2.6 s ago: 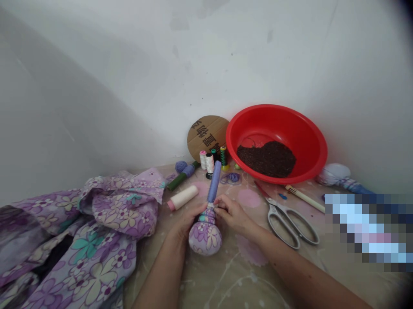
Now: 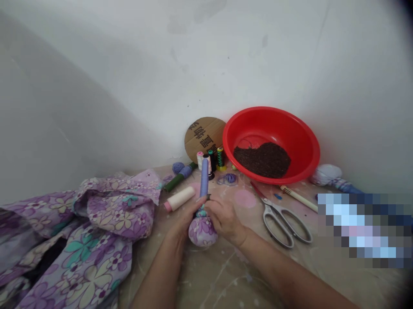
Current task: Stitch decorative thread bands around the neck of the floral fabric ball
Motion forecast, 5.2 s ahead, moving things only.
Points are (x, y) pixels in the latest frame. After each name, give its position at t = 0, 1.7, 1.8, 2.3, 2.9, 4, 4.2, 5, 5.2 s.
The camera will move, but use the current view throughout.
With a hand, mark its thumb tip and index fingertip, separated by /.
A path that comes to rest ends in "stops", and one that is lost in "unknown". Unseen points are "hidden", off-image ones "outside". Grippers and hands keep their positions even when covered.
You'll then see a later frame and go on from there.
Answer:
sewing needle with thread: hidden (234, 184) (229, 188) (221, 195) (221, 191) (242, 172) (228, 181) (211, 207) (211, 207)
right hand: (208, 206)/(205, 213) (238, 181)/(238, 184) (232, 184)/(232, 189) (224, 195)/(223, 199) (227, 190)/(225, 193) (244, 176)/(243, 175) (229, 188)/(227, 185) (213, 210)/(213, 213) (214, 210)/(214, 214)

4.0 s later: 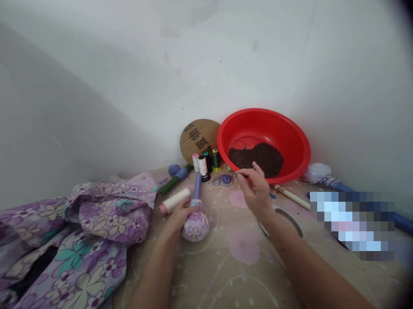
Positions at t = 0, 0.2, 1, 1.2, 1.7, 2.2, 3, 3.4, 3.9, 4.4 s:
floral fabric ball with purple handle: (196, 219) (195, 222) (197, 226) (197, 225) (195, 227) (192, 229) stops
sewing needle with thread: (235, 173) (222, 182) (206, 208) (206, 208) (209, 216) (205, 208) (201, 210) (202, 210) (204, 213) (204, 213)
left hand: (199, 208)/(197, 201) (200, 210)/(200, 200) (201, 210)/(203, 207) (200, 208)/(202, 207) (196, 207)/(201, 210) (192, 207)/(199, 211) (190, 207)/(197, 208) (191, 207)/(200, 209) (192, 208)/(202, 214) (192, 209)/(199, 215)
right hand: (237, 177)/(236, 176) (223, 188)/(222, 186) (209, 211)/(209, 214) (209, 211)/(210, 215) (210, 218)/(215, 222) (207, 210)/(203, 213) (206, 214)/(199, 209) (206, 214)/(200, 210) (206, 213)/(204, 216) (206, 213)/(205, 218)

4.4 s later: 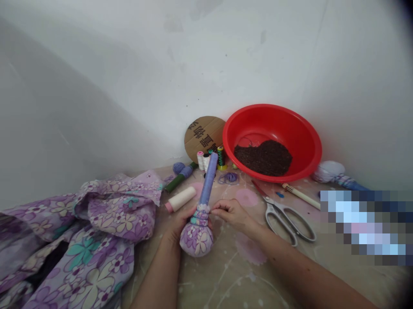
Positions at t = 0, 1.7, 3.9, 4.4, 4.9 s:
floral fabric ball with purple handle: (198, 230) (200, 232) hidden (207, 230) (206, 229)
sewing needle with thread: (210, 211) (210, 212) (212, 206) (212, 203) (211, 202)
right hand: (212, 211)/(212, 216) (209, 212)/(213, 216) (216, 204)/(213, 208) (217, 206)/(214, 213) (216, 205)/(212, 209)

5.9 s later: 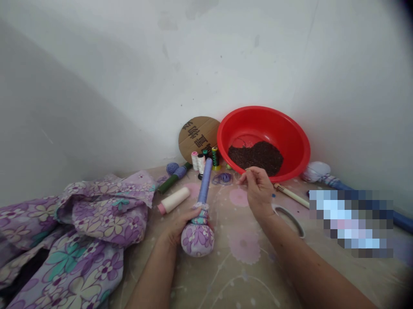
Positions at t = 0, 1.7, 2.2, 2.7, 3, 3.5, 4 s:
floral fabric ball with purple handle: (199, 229) (193, 233) stops
sewing needle with thread: (239, 180) (222, 184) (205, 207) (201, 210) (202, 211) stops
left hand: (202, 210)/(205, 211) (194, 211)/(201, 213) (190, 208)/(200, 211) unknown
right hand: (248, 172)/(245, 174) (223, 187)/(223, 189) (208, 210)/(203, 210) (208, 214)/(201, 211) (209, 215)/(200, 211) (208, 214)/(201, 212) (208, 212)/(204, 214)

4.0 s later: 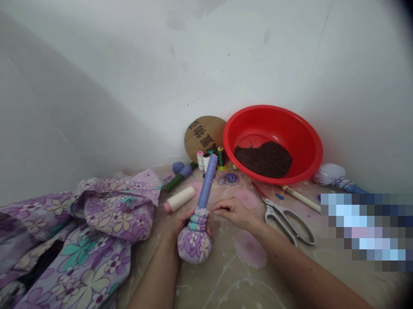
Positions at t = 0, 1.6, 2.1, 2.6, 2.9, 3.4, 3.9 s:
floral fabric ball with purple handle: (196, 234) (197, 235) (202, 230) (207, 224) (208, 224) (206, 224) (204, 226)
right hand: (213, 212)/(209, 214) (212, 215)/(209, 213) (216, 207)/(211, 208) (215, 204)/(213, 208) (216, 202)/(215, 206) (210, 203)/(210, 204) (208, 212)/(204, 217)

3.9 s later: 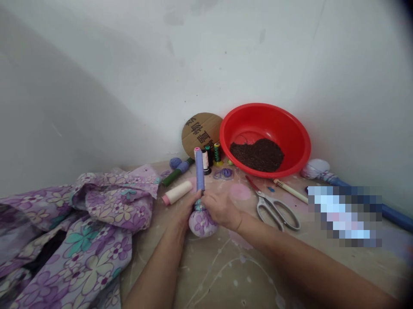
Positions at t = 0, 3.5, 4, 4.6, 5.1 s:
sewing needle with thread: hidden (223, 200) (225, 182) (206, 199) (206, 199)
left hand: (202, 191)/(203, 192) (195, 196)/(203, 199) (197, 195)/(205, 200) (196, 196)/(199, 198) (196, 196)/(199, 202)
right hand: (205, 202)/(201, 207) (226, 203)/(223, 204) (229, 184)/(224, 185) (212, 202)/(204, 199) (210, 202)/(203, 200)

